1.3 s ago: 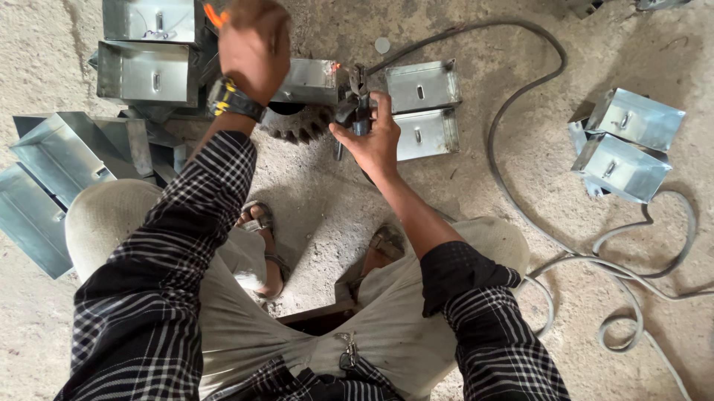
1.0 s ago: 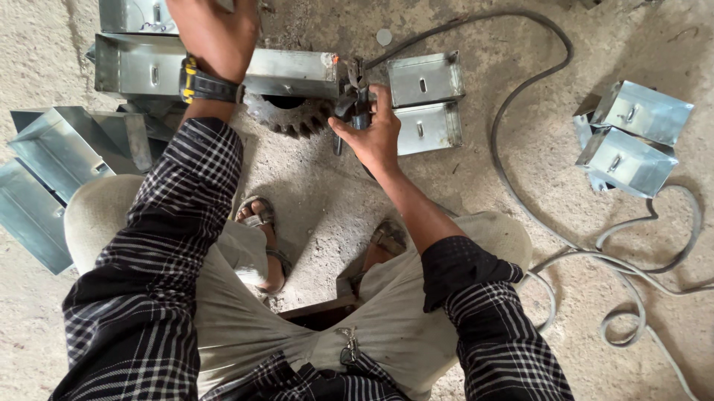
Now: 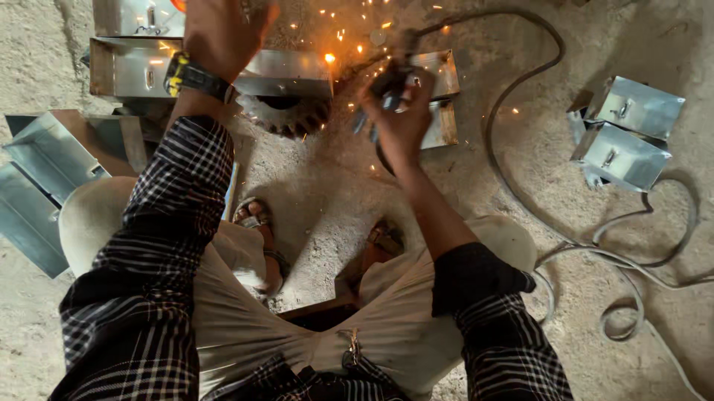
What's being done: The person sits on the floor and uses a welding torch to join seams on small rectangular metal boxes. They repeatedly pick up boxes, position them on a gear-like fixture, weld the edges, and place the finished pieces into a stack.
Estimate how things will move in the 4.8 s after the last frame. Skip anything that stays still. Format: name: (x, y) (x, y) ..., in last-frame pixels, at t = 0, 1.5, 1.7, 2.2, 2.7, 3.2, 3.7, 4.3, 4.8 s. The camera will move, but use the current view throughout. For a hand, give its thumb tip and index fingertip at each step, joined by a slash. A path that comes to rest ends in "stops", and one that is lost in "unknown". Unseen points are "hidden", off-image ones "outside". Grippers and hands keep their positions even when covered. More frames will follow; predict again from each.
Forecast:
black welding electrode holder: (393, 78) (637, 135) (636, 129) (598, 113) (557, 105) (478, 106) (386, 131) (362, 128) (362, 128)
small rectangular metal box: (284, 74) (414, 75) (411, 89) stops
small rectangular metal box: (136, 18) (136, 18) (136, 18) (136, 18) (158, 33) (261, 49) (278, 62) (288, 67) (288, 67)
orange-handled pliers: hidden (388, 83) (392, 107) (210, 50) (157, 63) (271, 102) hidden hidden hidden
right hand: (365, 93)/(407, 69) (656, 122)/(674, 141) (651, 115)/(675, 134) (606, 102)/(640, 107) (557, 94)/(601, 91) (462, 101)/(508, 83) (361, 143)/(395, 109) (335, 145)/(364, 114) (336, 143)/(366, 111)

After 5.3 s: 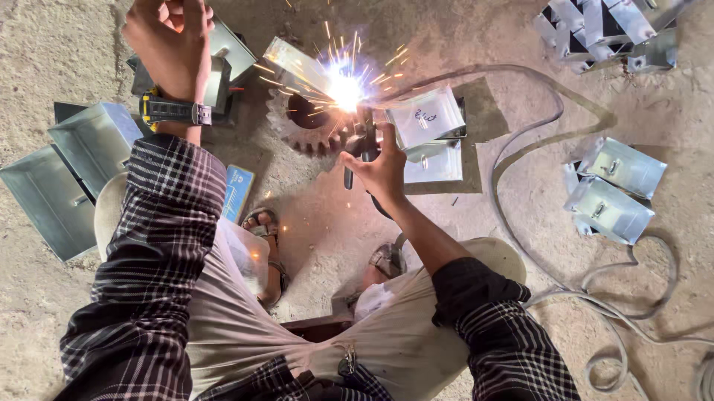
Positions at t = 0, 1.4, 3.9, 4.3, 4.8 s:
black welding electrode holder: (367, 139) (382, 137) (377, 130) stops
small rectangular metal box: (307, 74) (308, 79) (304, 101) (312, 107) (294, 116)
orange-handled pliers: hidden (297, 101) hidden (248, 66) (265, 104)
left hand: outside/(197, 1) (294, 62)/(281, 56) unknown
right hand: (343, 152)/(369, 131) (358, 149)/(387, 130) (365, 141)/(377, 128) (359, 142)/(389, 122) (358, 143)/(387, 121)

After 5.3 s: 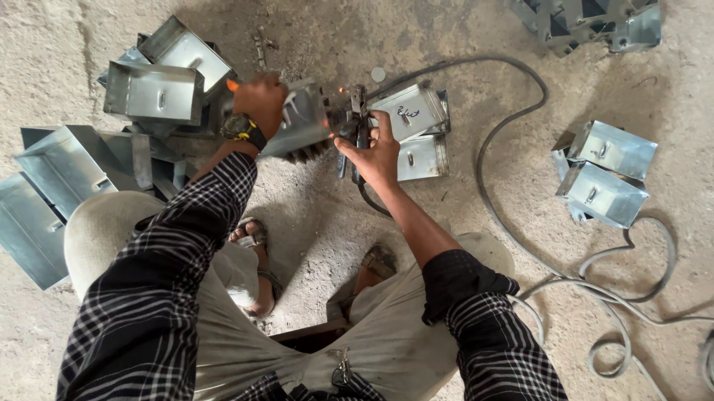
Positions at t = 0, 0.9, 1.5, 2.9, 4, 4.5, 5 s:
black welding electrode holder: (360, 126) (353, 130) (351, 133) (357, 130) (359, 130) (399, 109) (563, 152)
small rectangular metal box: (284, 119) (286, 92) (286, 92) (292, 107) stops
orange-handled pliers: (233, 85) (234, 57) (236, 27) (248, 69) hidden (208, 35) (229, 59)
left hand: (276, 98)/(277, 96) (262, 23)/(263, 19) (250, 13)/(249, 2) (296, 90)/(301, 90) unknown
right hand: (338, 138)/(365, 114) (331, 146)/(357, 118) (331, 147)/(354, 121) (337, 144)/(366, 120) (335, 144)/(363, 122) (377, 118)/(410, 98) (580, 140)/(594, 150)

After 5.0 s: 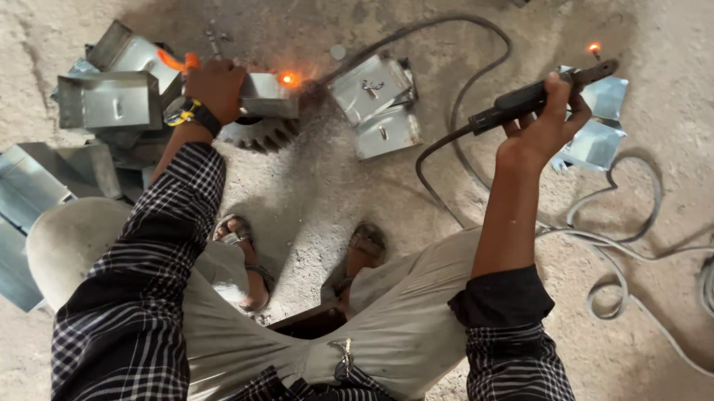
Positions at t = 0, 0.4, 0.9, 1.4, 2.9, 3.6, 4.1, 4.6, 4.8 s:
black welding electrode holder: (538, 97) (593, 110) (627, 110) (628, 102) (600, 91) (334, 111) (338, 106) (345, 99) (335, 106)
small rectangular metal box: (254, 95) (323, 82) (400, 119) (414, 122) (395, 109) stops
small rectangular metal box: (108, 101) (108, 101) (108, 101) (108, 101) (108, 101) (154, 87) (138, 95) (212, 36) (236, 53)
orange-handled pliers: (173, 60) (277, 74) (383, 128) (368, 116) (345, 90) (154, 131) (137, 123) (218, 75) (260, 97)
left hand: (245, 103)/(239, 76) (322, 114)/(321, 112) (410, 143)/(411, 143) (411, 149)/(411, 94) (384, 133)/(389, 100) (190, 93)/(172, 92) (167, 98)/(165, 99) (243, 50)/(237, 59) (287, 76)/(279, 80)
right hand: (552, 81)/(570, 88) (621, 95)/(625, 108) (650, 93)/(656, 108) (646, 87)/(653, 102) (632, 75)/(616, 77) (325, 97)/(337, 83) (326, 93)/(339, 81) (331, 89)/(346, 70) (325, 100)/(343, 76)

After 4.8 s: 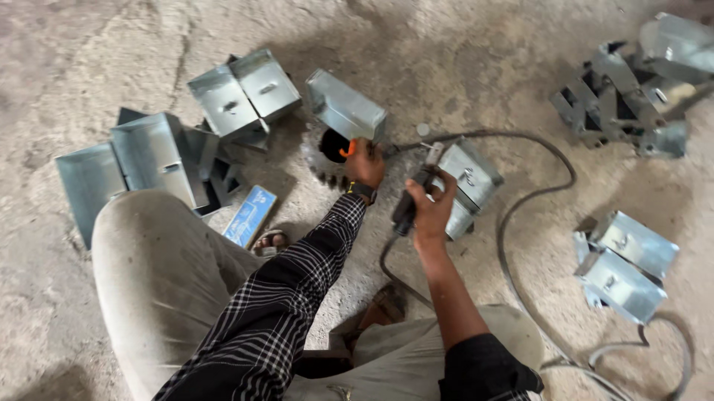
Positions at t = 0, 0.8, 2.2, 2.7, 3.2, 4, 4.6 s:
small rectangular metal box: (346, 107) (381, 123) (381, 123) (381, 123) (381, 123) (361, 118) (367, 117)
left hand: (379, 144)/(371, 144) (299, 48)/(293, 42) unknown
right hand: (411, 184)/(433, 171) (392, 188)/(420, 177) (389, 189)/(420, 181) (389, 188)/(421, 179) (391, 187)/(422, 180) (398, 184)/(429, 171) (394, 187)/(424, 178)

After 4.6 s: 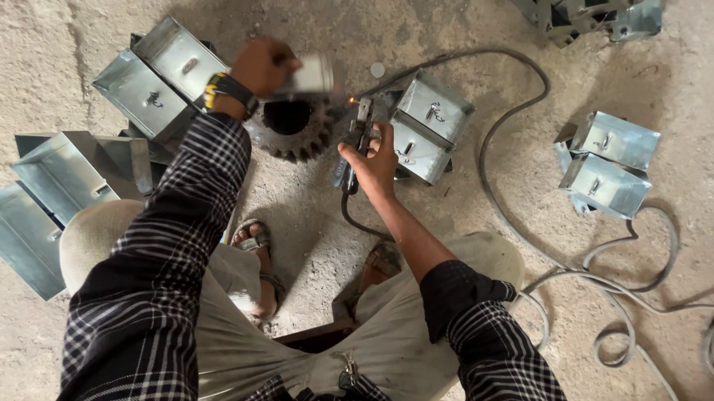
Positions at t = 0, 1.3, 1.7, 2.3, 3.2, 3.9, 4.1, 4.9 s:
small rectangular metal box: (292, 78) (293, 99) (293, 99) (293, 99) (284, 122) (280, 98) (281, 95) (281, 89)
orange-handled pliers: hidden hidden hidden (191, 67) (248, 122) (285, 119) (277, 126) (237, 126)
right hand: (342, 145)/(371, 125) (333, 145)/(359, 123) (335, 146)/(359, 123) (340, 145)/(362, 122) (340, 144)/(364, 123) (335, 148)/(357, 125) (332, 151)/(355, 126) (330, 153)/(351, 129)

